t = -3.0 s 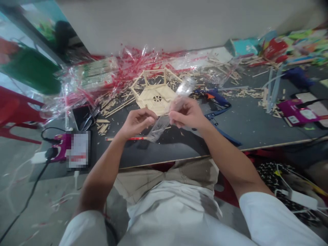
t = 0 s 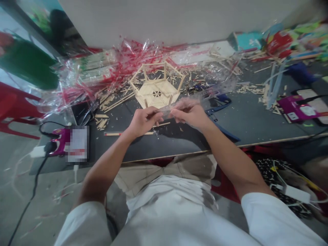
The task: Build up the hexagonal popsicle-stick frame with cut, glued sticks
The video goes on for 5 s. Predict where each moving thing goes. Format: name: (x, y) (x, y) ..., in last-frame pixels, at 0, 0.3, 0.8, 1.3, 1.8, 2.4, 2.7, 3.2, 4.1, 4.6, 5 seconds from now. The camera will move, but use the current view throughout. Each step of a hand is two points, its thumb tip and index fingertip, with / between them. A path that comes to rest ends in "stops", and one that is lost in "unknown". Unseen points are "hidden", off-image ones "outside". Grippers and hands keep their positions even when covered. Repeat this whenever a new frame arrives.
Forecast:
clear plastic ruler: (192, 100) (186, 98) (178, 102) stops
left hand: (164, 115)/(161, 119) (152, 109)/(151, 113) (151, 106)/(148, 112) (149, 104)/(142, 99) (148, 102)/(144, 93) (147, 102)/(146, 97) stops
right hand: (169, 113)/(172, 114) (207, 82)/(205, 81) (181, 107)/(186, 100) (182, 101)/(188, 98) (181, 100)/(187, 97) stops

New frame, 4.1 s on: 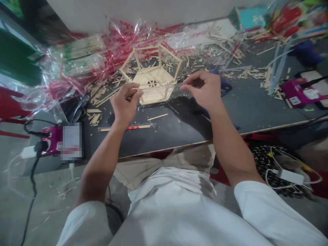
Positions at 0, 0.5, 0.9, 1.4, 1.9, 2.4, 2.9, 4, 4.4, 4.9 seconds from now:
clear plastic ruler: (173, 89) (173, 89) (173, 89) (172, 87) (170, 77) stops
hexagonal wooden stick frame: (152, 77) (152, 77) (152, 77) (152, 77) (149, 79) (148, 83) stops
left hand: (140, 92)/(139, 87) (142, 91)/(138, 86) (141, 92)/(138, 87) (141, 90)/(137, 85) (136, 83)/(128, 76) (136, 82)/(128, 74) stops
right hand: (179, 88)/(184, 84) (179, 87)/(185, 85) (178, 87)/(184, 84) (178, 88)/(187, 81) (188, 78)/(191, 75) (188, 75)/(191, 79) stops

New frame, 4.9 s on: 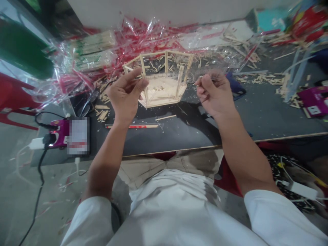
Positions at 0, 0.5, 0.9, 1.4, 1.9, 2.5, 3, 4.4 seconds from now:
clear plastic ruler: (186, 76) (186, 76) (186, 75) (186, 75) (189, 74) (187, 76) (187, 76) (193, 114)
left hand: (148, 81)/(139, 70) (146, 80)/(138, 71) (148, 79)/(139, 71) (148, 81)/(138, 70) (147, 78)/(137, 68) (147, 78)/(136, 69) (146, 78)/(137, 70) (134, 128)/(137, 129)
right hand: (205, 77)/(206, 82) (205, 76)/(206, 81) (205, 76)/(205, 80) (206, 76)/(206, 80) (209, 74)/(206, 80) (204, 75)/(204, 81) (205, 75)/(204, 80) (209, 106)/(212, 108)

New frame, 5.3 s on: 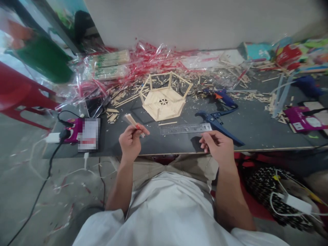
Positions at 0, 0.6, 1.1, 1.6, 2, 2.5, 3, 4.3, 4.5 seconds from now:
wooden chopstick: (137, 125) (177, 138) (179, 142) (200, 137) (189, 137) (194, 142) (184, 146) (187, 148) (187, 149)
wooden chopstick: (137, 126) (177, 139) (179, 143) (200, 137) (189, 138) (187, 141) (154, 134) (140, 118) (140, 118)
red and clear chopstick wrapper: (138, 126) (166, 137) (165, 140) (122, 119) (130, 107) (126, 114) stops
left hand: (139, 129)/(140, 132) (150, 144)/(164, 139) (157, 143)/(166, 138) (113, 134)/(116, 127) (130, 117)/(131, 109) (168, 142)/(168, 143) (141, 148)/(142, 149) (164, 132)/(163, 128) (163, 133)/(164, 128)
right hand: (203, 134)/(202, 137) (188, 142)/(189, 132) (190, 144)/(186, 140) (226, 140)/(219, 139) (214, 138)/(208, 138) (202, 140)/(201, 139) (200, 142)/(201, 142) (201, 141)/(202, 143) (204, 141)/(205, 142)

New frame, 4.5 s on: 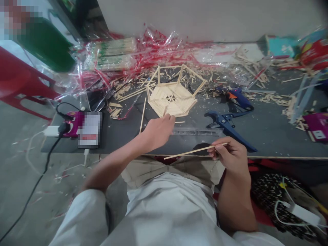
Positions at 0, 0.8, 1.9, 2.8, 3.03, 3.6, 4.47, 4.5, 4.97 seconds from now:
clear plastic ruler: (192, 132) (191, 137) (187, 142) (187, 141) (185, 138) (178, 135) stops
wooden chopstick: (195, 151) (203, 132) (188, 135) (187, 135) (185, 133) (180, 131) stops
left hand: (169, 132)/(170, 127) (170, 124)/(169, 123) (167, 125)/(168, 127) (165, 124)/(166, 126) (164, 124)/(165, 126) stops
right hand: (215, 145)/(215, 145) (218, 139)/(219, 137) (202, 141)/(196, 140) (198, 140)/(195, 140) (196, 136)/(192, 135) (182, 131)/(177, 130) stops

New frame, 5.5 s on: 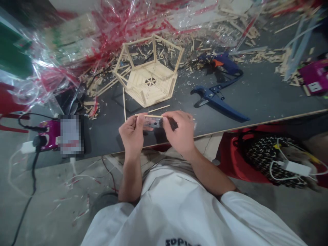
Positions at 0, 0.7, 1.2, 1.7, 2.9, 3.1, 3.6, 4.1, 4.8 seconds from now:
wooden chopstick: (165, 117) (173, 109) (172, 111) (172, 110) (171, 109) (170, 109) (173, 97) (171, 97) (176, 97)
right hand: (165, 117)/(161, 119) (174, 110)/(171, 111) (172, 111)/(169, 113) (172, 112)/(169, 114) (170, 111)/(165, 112) (170, 111)/(166, 112) (211, 108)/(222, 85) (215, 114)/(221, 91) (212, 103)/(221, 81)

